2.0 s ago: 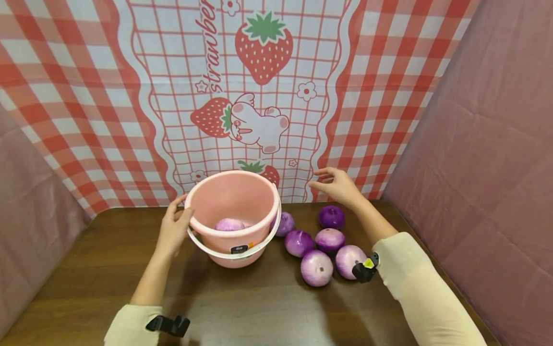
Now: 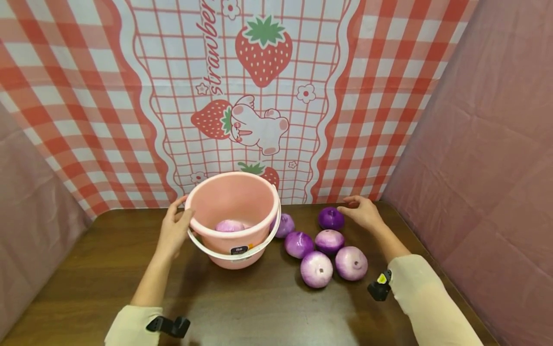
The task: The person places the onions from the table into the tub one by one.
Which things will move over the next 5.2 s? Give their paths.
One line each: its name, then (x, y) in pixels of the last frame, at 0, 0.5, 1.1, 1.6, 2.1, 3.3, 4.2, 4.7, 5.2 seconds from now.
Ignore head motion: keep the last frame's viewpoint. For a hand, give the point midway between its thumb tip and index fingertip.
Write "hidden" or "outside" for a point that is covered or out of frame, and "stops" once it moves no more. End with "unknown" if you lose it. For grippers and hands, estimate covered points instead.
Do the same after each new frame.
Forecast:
dark purple onion: (331, 219) (331, 219) (331, 219) (330, 219) (331, 218) (343, 210) (342, 199) (340, 197) (337, 191)
right hand: (345, 204) (343, 209) (339, 211) (336, 213) (337, 215) (349, 207) (348, 196) (345, 193) (342, 187)

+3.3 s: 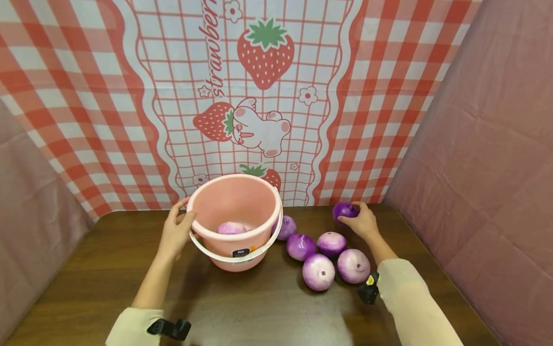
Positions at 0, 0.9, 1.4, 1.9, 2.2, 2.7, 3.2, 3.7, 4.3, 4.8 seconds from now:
dark purple onion: (345, 212) (344, 201) (342, 198) (339, 193) (335, 191) (326, 189) (322, 184) (316, 180) (308, 178) (300, 176)
right hand: (351, 209) (350, 198) (347, 195) (344, 189) (340, 188) (333, 185) (327, 181) (321, 177) (314, 175) (307, 173)

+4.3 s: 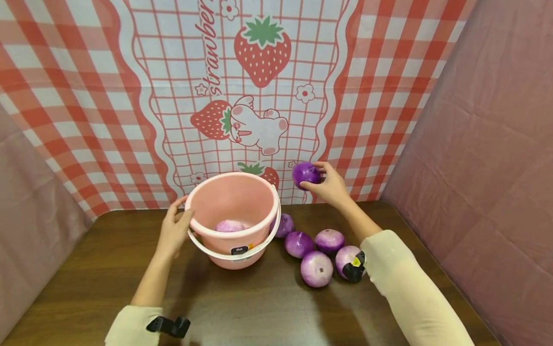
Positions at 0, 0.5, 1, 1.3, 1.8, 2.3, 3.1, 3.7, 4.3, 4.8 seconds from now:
dark purple onion: (306, 176) (298, 173) (291, 171) (288, 170) (279, 171) (273, 172) (260, 171) (250, 175) (240, 181) (234, 187)
right hand: (312, 173) (305, 171) (297, 168) (294, 169) (286, 169) (279, 170) (266, 169) (256, 174) (247, 180) (240, 185)

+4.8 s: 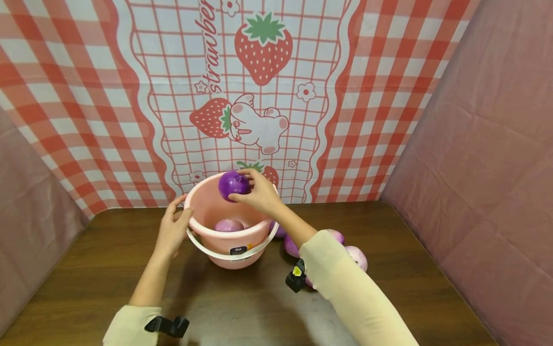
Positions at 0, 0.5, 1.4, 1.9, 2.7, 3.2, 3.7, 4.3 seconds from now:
dark purple onion: (233, 186) (230, 189) (227, 205) (232, 217) (250, 222) stops
right hand: (240, 184) (235, 187) (232, 204) (233, 204) (252, 184) (272, 180) (296, 187) (314, 202)

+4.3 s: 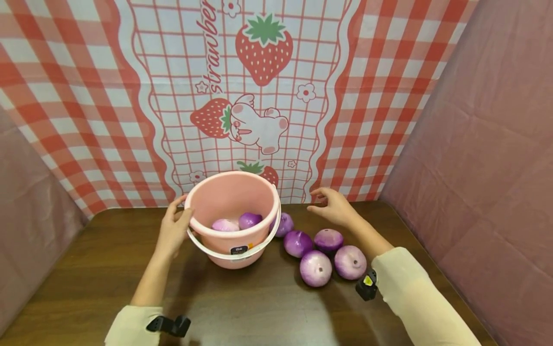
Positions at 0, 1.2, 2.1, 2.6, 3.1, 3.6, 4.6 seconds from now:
purple and white onion: (328, 241) (328, 241) (329, 242) (332, 235) (332, 226) (331, 217) (329, 203)
right hand: (314, 201) (329, 227) (329, 235) (331, 229) (332, 219) (331, 210) (329, 195)

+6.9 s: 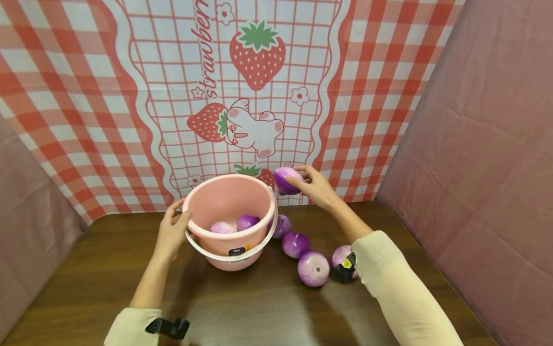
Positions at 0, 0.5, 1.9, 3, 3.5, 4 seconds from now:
purple and white onion: (288, 181) (279, 179) (258, 181) (236, 192) (233, 195) (228, 211)
right hand: (295, 173) (286, 172) (266, 175) (243, 188) (238, 191) (249, 183)

